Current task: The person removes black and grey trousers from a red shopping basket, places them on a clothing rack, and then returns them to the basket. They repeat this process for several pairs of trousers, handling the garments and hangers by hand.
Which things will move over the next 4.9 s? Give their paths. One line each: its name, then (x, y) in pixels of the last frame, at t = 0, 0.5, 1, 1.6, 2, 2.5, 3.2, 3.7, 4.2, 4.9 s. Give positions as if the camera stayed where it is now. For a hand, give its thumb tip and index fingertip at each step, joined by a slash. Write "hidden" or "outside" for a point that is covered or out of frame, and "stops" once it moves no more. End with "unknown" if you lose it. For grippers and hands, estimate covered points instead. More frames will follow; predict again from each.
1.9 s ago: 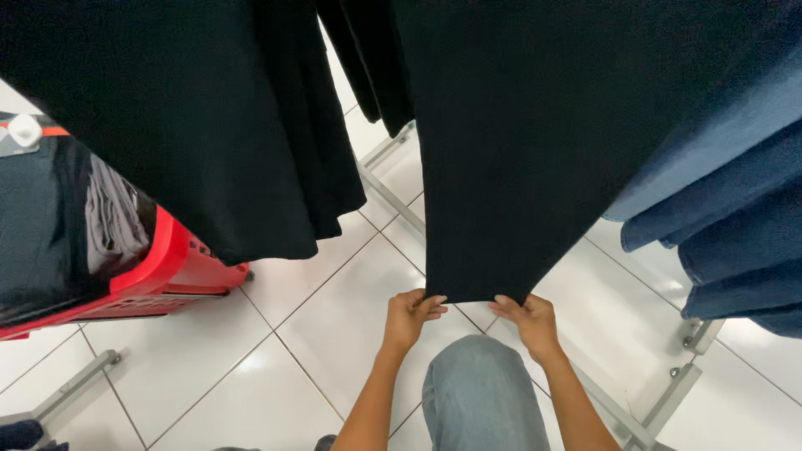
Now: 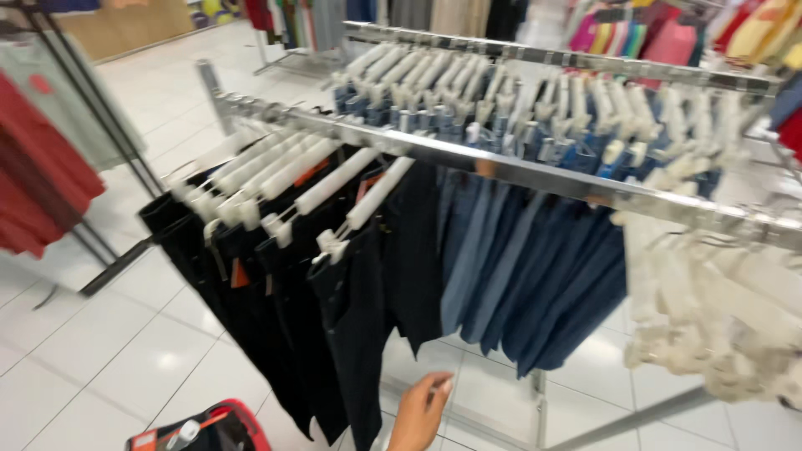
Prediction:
white plastic clip hanger: (635, 269) (608, 267) (542, 268) outside outside outside outside (299, 426) (242, 413) outside
black trousers with orange tags: (188, 438) (188, 438) (188, 438) (188, 438) (188, 438) (188, 438) (188, 438) (188, 438) outside outside
left hand: (447, 384)/(453, 377) (634, 274)/(633, 294) (553, 295)/(557, 276) outside outside outside outside outside outside outside

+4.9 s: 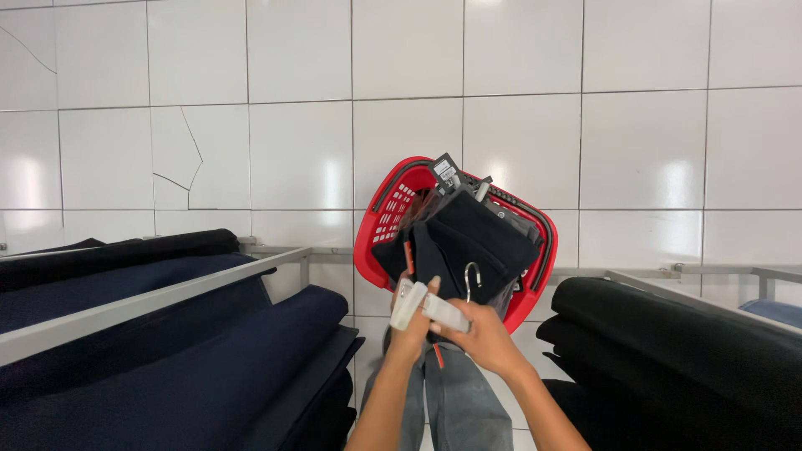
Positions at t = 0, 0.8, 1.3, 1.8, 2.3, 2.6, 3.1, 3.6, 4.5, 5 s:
white plastic clip hanger: (457, 321) (521, 250) (568, 301) (574, 378) (509, 398) (502, 418) (507, 446) outside (642, 414) (646, 307)
black trousers with orange tags: (457, 257) (422, 285) (446, 294) (461, 316) (454, 339) (459, 361) (458, 369) (485, 386) (480, 383) (485, 318)
left hand: (435, 279)/(414, 269) (380, 309)/(370, 297) (375, 297)/(373, 288) (389, 312)/(385, 299) (419, 358)/(420, 340) (444, 385)/(445, 371) (444, 402)/(441, 366) outside/(454, 409) (356, 394)/(365, 389) (352, 302)/(356, 309)
right hand: (431, 327)/(432, 317) (501, 250)/(516, 228) (555, 307)/(560, 307) (564, 371)/(564, 370) (490, 371)/(485, 374) (468, 397)/(483, 418) outside/(496, 450) (483, 439)/outside (600, 385)/(616, 411) (611, 303)/(633, 318)

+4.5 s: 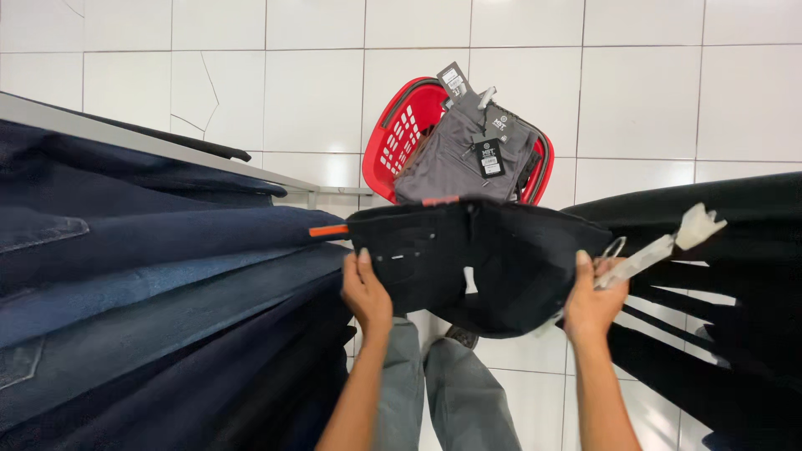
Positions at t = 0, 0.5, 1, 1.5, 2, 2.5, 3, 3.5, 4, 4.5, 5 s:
white plastic clip hanger: (623, 272) (629, 179) (598, 152) (578, 149) (471, 131) (465, 112) (471, 115) (472, 109) (479, 100) (476, 105) (478, 109)
black trousers with orange tags: (476, 263) (483, 200) (479, 175) (477, 178) (464, 161) (467, 162) (459, 167) stops
left hand: (363, 254)/(371, 257) (362, 167)/(365, 182) (386, 132)/(389, 142) (390, 134)/(394, 136) (418, 107)/(395, 114) (420, 132)/(412, 120) (399, 141)/(401, 119) (401, 142)/(400, 125) (402, 146)/(401, 128) (404, 146)/(401, 132) (404, 137)/(400, 131)
right hand: (586, 253)/(600, 273) (598, 179)/(618, 193) (582, 151)/(601, 165) (570, 150)/(588, 154) (464, 140)/(469, 123) (418, 122)/(423, 95) (432, 122)/(426, 108) (429, 117)/(430, 103) (422, 123)/(421, 110) stops

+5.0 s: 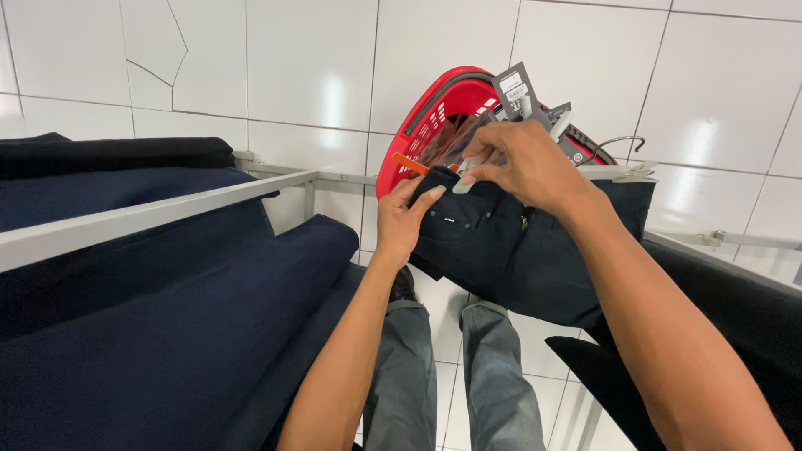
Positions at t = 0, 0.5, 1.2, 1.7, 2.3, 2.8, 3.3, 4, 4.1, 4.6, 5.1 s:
white plastic clip hanger: (564, 173) (568, 174) (534, 153) (535, 155) (554, 154) (554, 164) (545, 166) (549, 160) (541, 171) (533, 176) (534, 176)
left hand: (446, 189)/(441, 175) (449, 186)/(439, 168) (430, 190)/(399, 166) (634, 171)/(636, 135) (657, 169)/(651, 157) (659, 193)/(650, 180) (646, 197)/(638, 168) (437, 179)/(441, 156) (436, 177)/(444, 145) (428, 181)/(436, 153) (430, 181)/(435, 155)
right hand: (468, 181)/(469, 160) (463, 174)/(465, 149) (575, 195)/(588, 174) (621, 202)/(621, 203) (629, 214)/(626, 219) (632, 214)/(624, 221) (631, 212)/(624, 216) (518, 137)/(516, 129) (485, 142)/(486, 129) (438, 164)/(443, 148) (438, 159)/(446, 158)

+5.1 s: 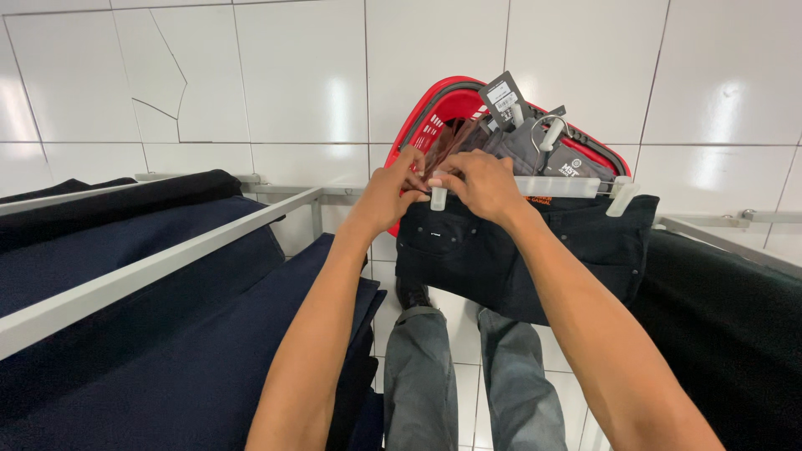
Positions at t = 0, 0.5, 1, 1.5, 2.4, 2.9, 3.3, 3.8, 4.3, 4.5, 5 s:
white plastic clip hanger: (531, 185) (532, 192) (521, 188) (514, 218) (519, 417) outside outside outside outside outside outside
black trousers with orange tags: (514, 259) (513, 262) (514, 263) (521, 278) (521, 389) outside outside outside outside outside outside
left hand: (425, 200)/(427, 173) (425, 206)/(412, 186) (443, 218)/(443, 166) (444, 223)/(439, 211) (430, 407)/(435, 376) outside outside outside outside outside outside
right hand: (431, 178)/(440, 173) (428, 189)/(437, 180) (558, 171)/(549, 152) (580, 239)/(589, 224) outside outside outside outside outside outside outside

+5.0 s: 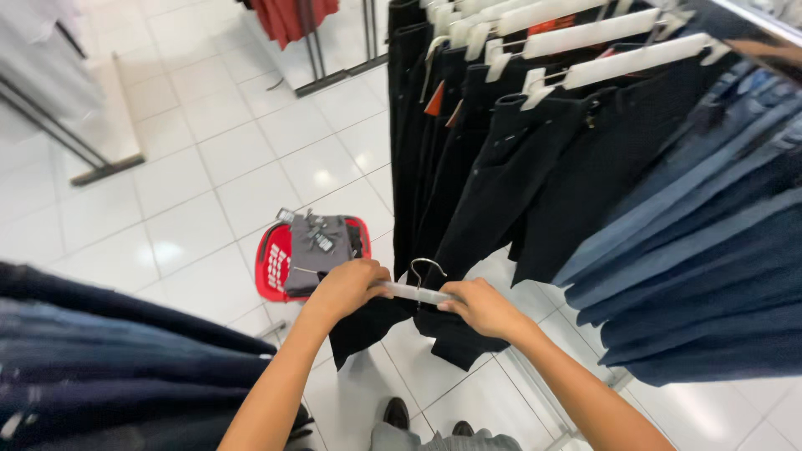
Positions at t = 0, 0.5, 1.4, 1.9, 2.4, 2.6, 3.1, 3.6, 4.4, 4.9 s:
white plastic clip hanger: (417, 293) (510, 296) (639, 115) (621, 93) (636, 101) (636, 101) (636, 101) (636, 101) (636, 101) hidden
black trousers with orange tags: (414, 319) (495, 326) (564, 214) (574, 185) (552, 198) (538, 206) (533, 206) (542, 216) (550, 212) (553, 190)
left hand: (386, 294)/(386, 286) (473, 312)/(454, 306) (598, 138)/(559, 141) (591, 117)/(570, 116) (499, 249)/(482, 237) (481, 282)/(461, 269) (435, 251)/(445, 241) (429, 251)/(436, 245) (428, 272)/(433, 268) (461, 290)/(461, 287)
right hand: (442, 306)/(442, 304) (583, 240)/(589, 224) (779, 155)/outside (764, 148)/outside (532, 253)/(522, 248) (513, 252)/(507, 247) (495, 247)/(498, 232) (496, 272)/(499, 264) (503, 280)/(514, 288) (477, 289)/(484, 301)

